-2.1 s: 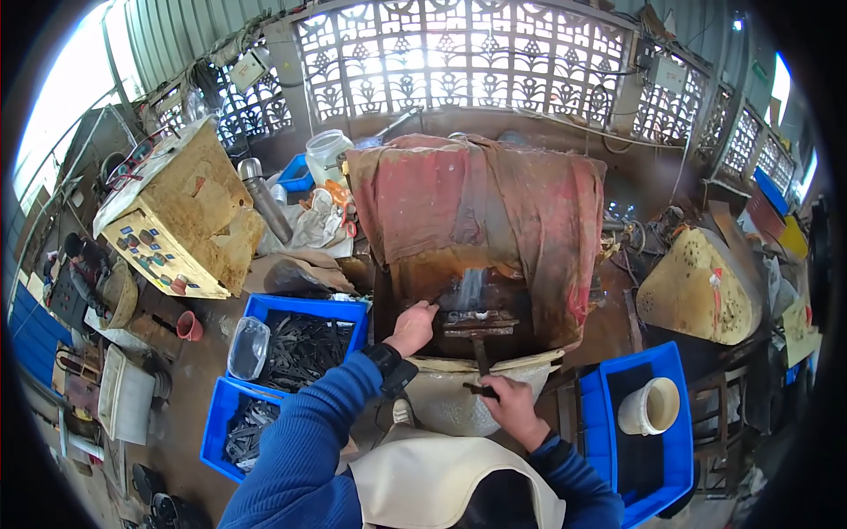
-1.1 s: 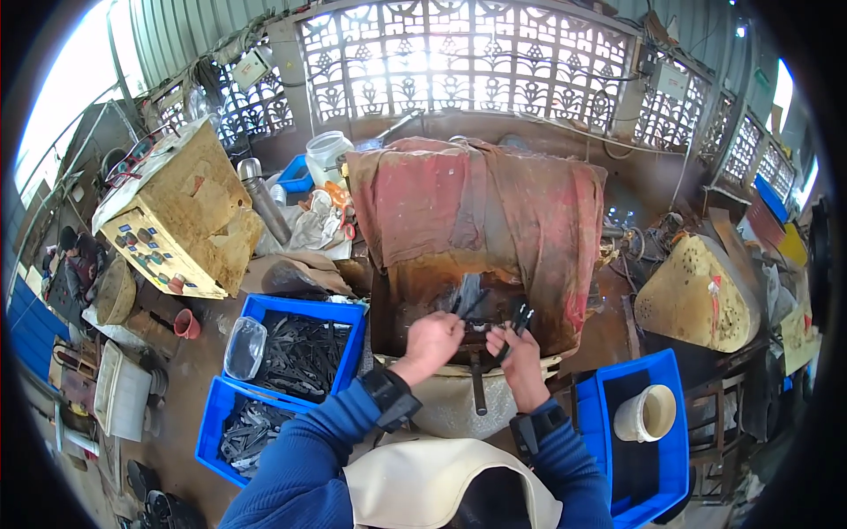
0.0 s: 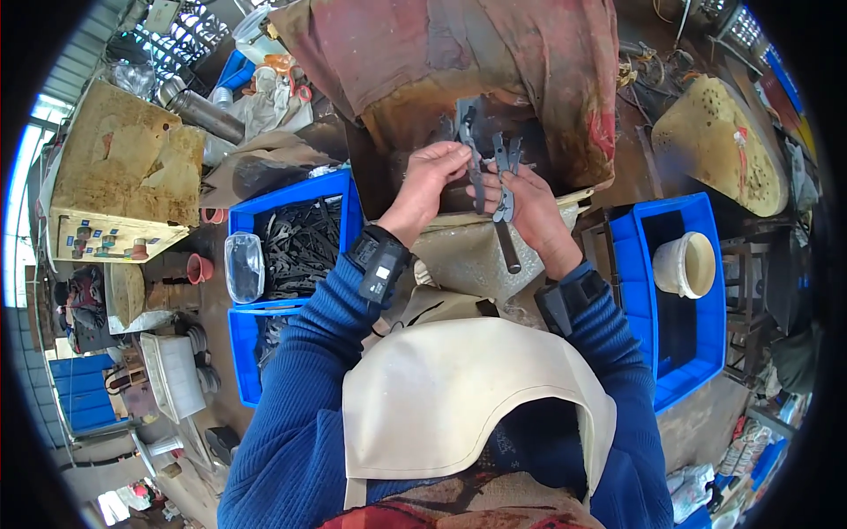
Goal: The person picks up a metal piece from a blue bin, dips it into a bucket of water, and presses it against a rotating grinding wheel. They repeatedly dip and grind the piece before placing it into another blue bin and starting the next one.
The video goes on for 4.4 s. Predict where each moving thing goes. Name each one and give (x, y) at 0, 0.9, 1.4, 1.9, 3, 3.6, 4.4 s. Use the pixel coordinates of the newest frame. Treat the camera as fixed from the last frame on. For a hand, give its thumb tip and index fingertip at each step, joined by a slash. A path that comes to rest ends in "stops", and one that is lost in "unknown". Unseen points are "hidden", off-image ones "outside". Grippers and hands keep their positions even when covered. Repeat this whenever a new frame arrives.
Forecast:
metal clamp jig with lever handle: (498, 212) (498, 212) (498, 212) (498, 212) (472, 108) (459, 97) (459, 97)
bunch of dark metal blades: (506, 176) (546, 186) (552, 198) (579, 152) (552, 144) stops
left hand: (465, 150)/(472, 154) (439, 166)/(455, 154) (442, 168)/(461, 158) (447, 185)/(464, 163) (472, 58)/(457, 42) (480, 33)/(469, 19) unknown
right hand: (501, 172)/(483, 165) (543, 194)/(533, 179) (546, 207)/(538, 193) (566, 170)/(562, 159) (555, 156)/(560, 149) stops

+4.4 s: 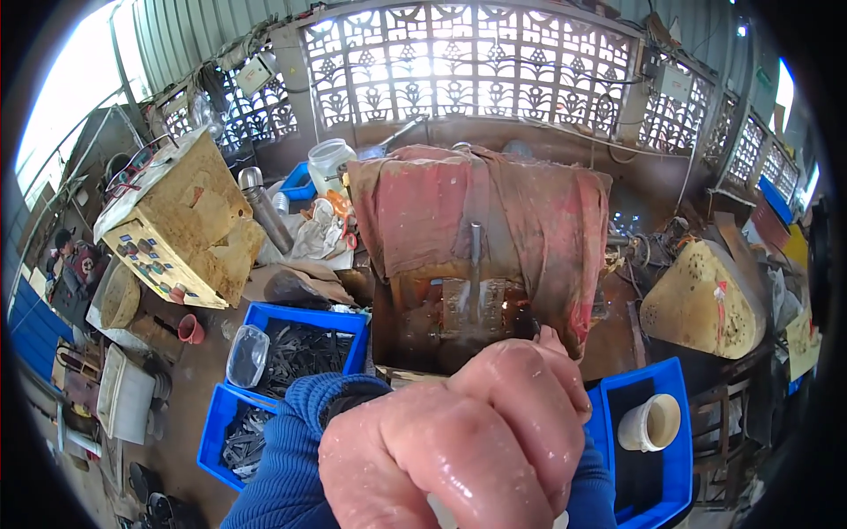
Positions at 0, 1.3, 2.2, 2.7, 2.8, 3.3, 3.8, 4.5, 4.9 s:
bunch of dark metal blades: (537, 328) (542, 331) (540, 330) (541, 332) (540, 331) (519, 247) (478, 215) stops
left hand: outside outside outside outside outside (430, 351)/(433, 346) (433, 354)/(431, 349) stops
right hand: (539, 340)/(545, 334) (544, 340)/(549, 338) (541, 342)/(545, 338) (542, 342)/(547, 336) (542, 343)/(547, 336) (509, 256)/(522, 258) (475, 218)/(489, 217) (475, 230)/(487, 232) (475, 227)/(487, 229)

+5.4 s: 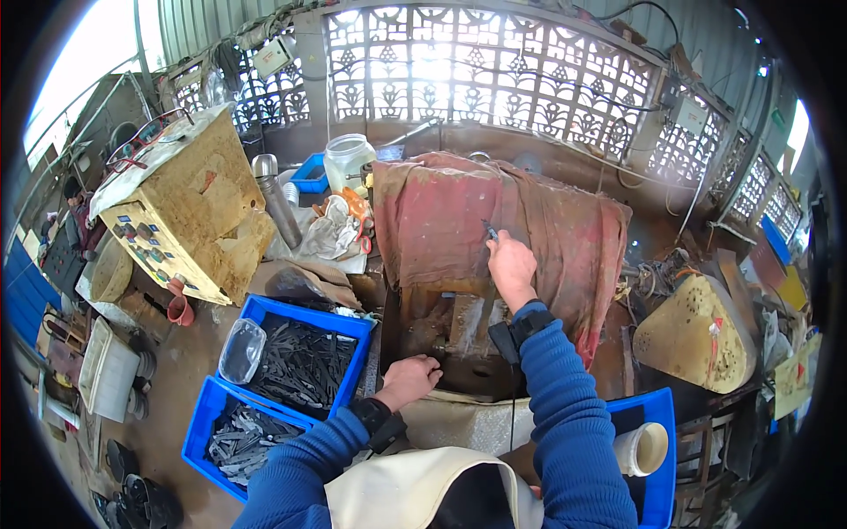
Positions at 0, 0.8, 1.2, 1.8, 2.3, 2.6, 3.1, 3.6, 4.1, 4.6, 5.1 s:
metal clamp jig with lever handle: (479, 315) (481, 317) (478, 318) (489, 364) (485, 378) stops
bunch of dark metal blades: (491, 233) (490, 232) (493, 233) (497, 402) (481, 440) (530, 386) (505, 344) (533, 345) (509, 355) (512, 358) (504, 358)
flat dark metal blade: hidden hidden hidden hidden (468, 346) (460, 328) (489, 354) hidden hidden hidden hidden
left hand: (440, 373)/(437, 369) (440, 374)/(436, 370) (440, 373)/(435, 368) (444, 337)/(453, 315) (446, 353)/(448, 352) (442, 347)/(442, 346) (478, 370)/(478, 364) (321, 372)/(320, 374) (327, 365)/(317, 369) (307, 375)/(302, 377) (314, 379)/(302, 372)
right hand: (490, 243)/(501, 245) (489, 243)/(500, 245) (491, 242)/(502, 244) (487, 406)/(497, 397) (477, 448)/(484, 438) (520, 402)/(519, 414) (494, 341)/(482, 340) (522, 351)/(520, 340) (506, 361)/(501, 346) (509, 362)/(505, 353) (496, 366)/(497, 358)

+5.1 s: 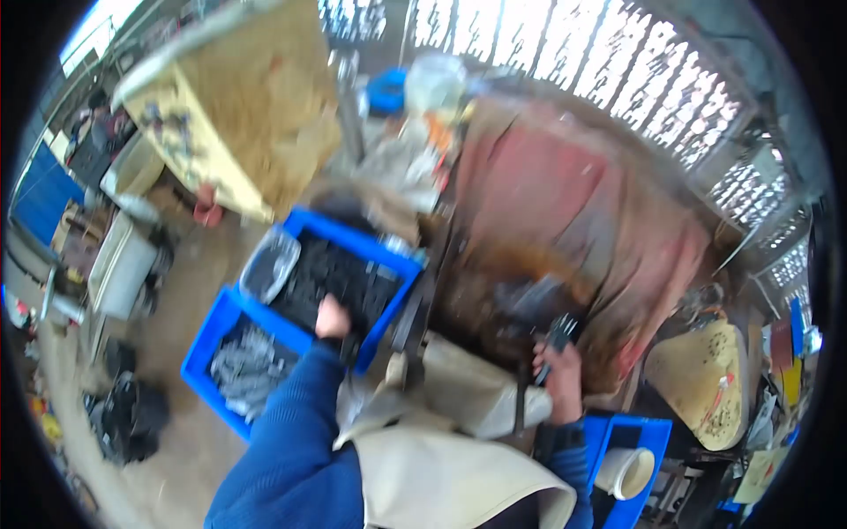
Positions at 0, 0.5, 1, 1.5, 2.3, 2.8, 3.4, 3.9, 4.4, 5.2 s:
metal clamp jig with lever handle: (524, 354) (524, 354) (524, 354) (524, 354) (524, 354) (524, 354) (524, 354) (524, 354) (524, 354) (553, 340)
bunch of dark metal blades: (556, 344) (574, 337) (576, 339) (585, 341) (589, 338) (586, 341) (587, 337) (586, 337) (590, 348) (583, 341)
flat dark metal blade: hidden (331, 287) (421, 276) (490, 274) (480, 277) (476, 281) (509, 293) (523, 320) (538, 333) hidden
left hand: (345, 307)/(333, 296) (331, 285)/(332, 287) (418, 290)/(424, 283) (472, 292)/(485, 282) (462, 295)/(474, 285) (460, 299)/(471, 288) (490, 296)/(497, 290) (502, 316)/(516, 314) (506, 328)/(524, 327) (551, 377)/(570, 368)
right hand: (546, 350)/(549, 341) (563, 347)/(565, 345) (567, 353)/(569, 356) (580, 356)/(585, 357) (581, 355)/(585, 356) (578, 358)/(583, 360) (581, 354)/(585, 357) (581, 355)/(585, 357) (586, 364)/(586, 364) (580, 358)/(581, 357)

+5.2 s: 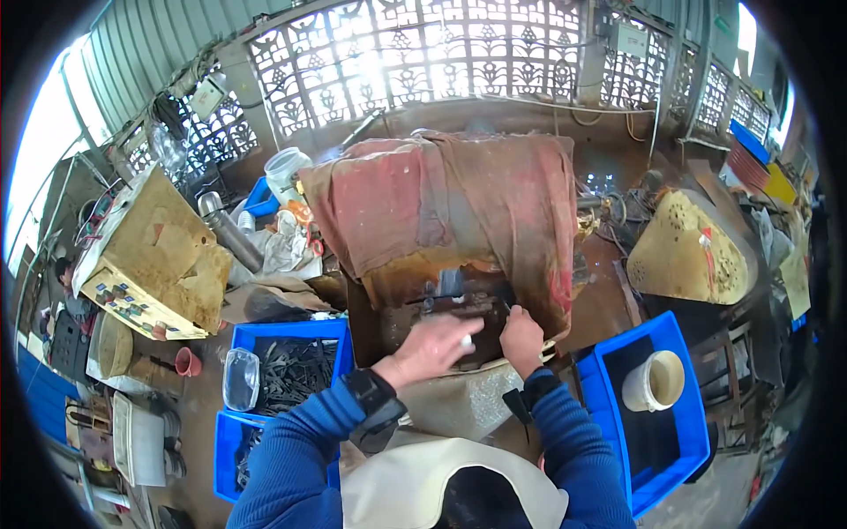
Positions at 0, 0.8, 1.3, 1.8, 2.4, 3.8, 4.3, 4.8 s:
metal clamp jig with lever handle: (457, 321) (452, 279) stops
left hand: (468, 351)/(478, 334) (448, 225)/(442, 211) (397, 293)/(388, 271) (280, 405)/(278, 401) (316, 391)/(312, 391) (410, 341)/(423, 326) (411, 340)/(418, 333) (412, 340)/(418, 334)

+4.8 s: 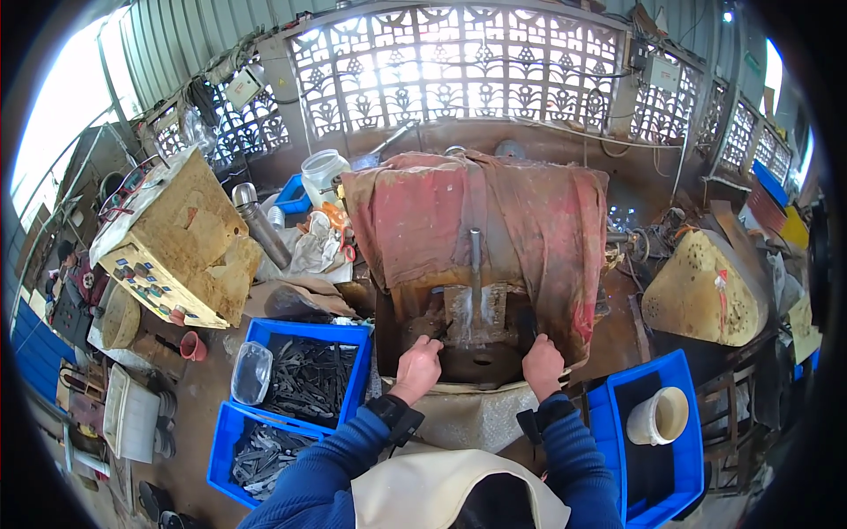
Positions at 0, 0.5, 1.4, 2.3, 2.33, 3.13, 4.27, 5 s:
bunch of dark metal blades: (528, 327) (530, 325) (526, 322) (477, 246) (477, 246) (465, 229) (463, 226) hidden
right hand: (538, 349)/(541, 346) (537, 348)/(540, 346) (529, 345)/(531, 346) (473, 258)/(487, 255) (472, 259)/(487, 257) (466, 239)/(477, 233) (466, 238)/(476, 234) unknown

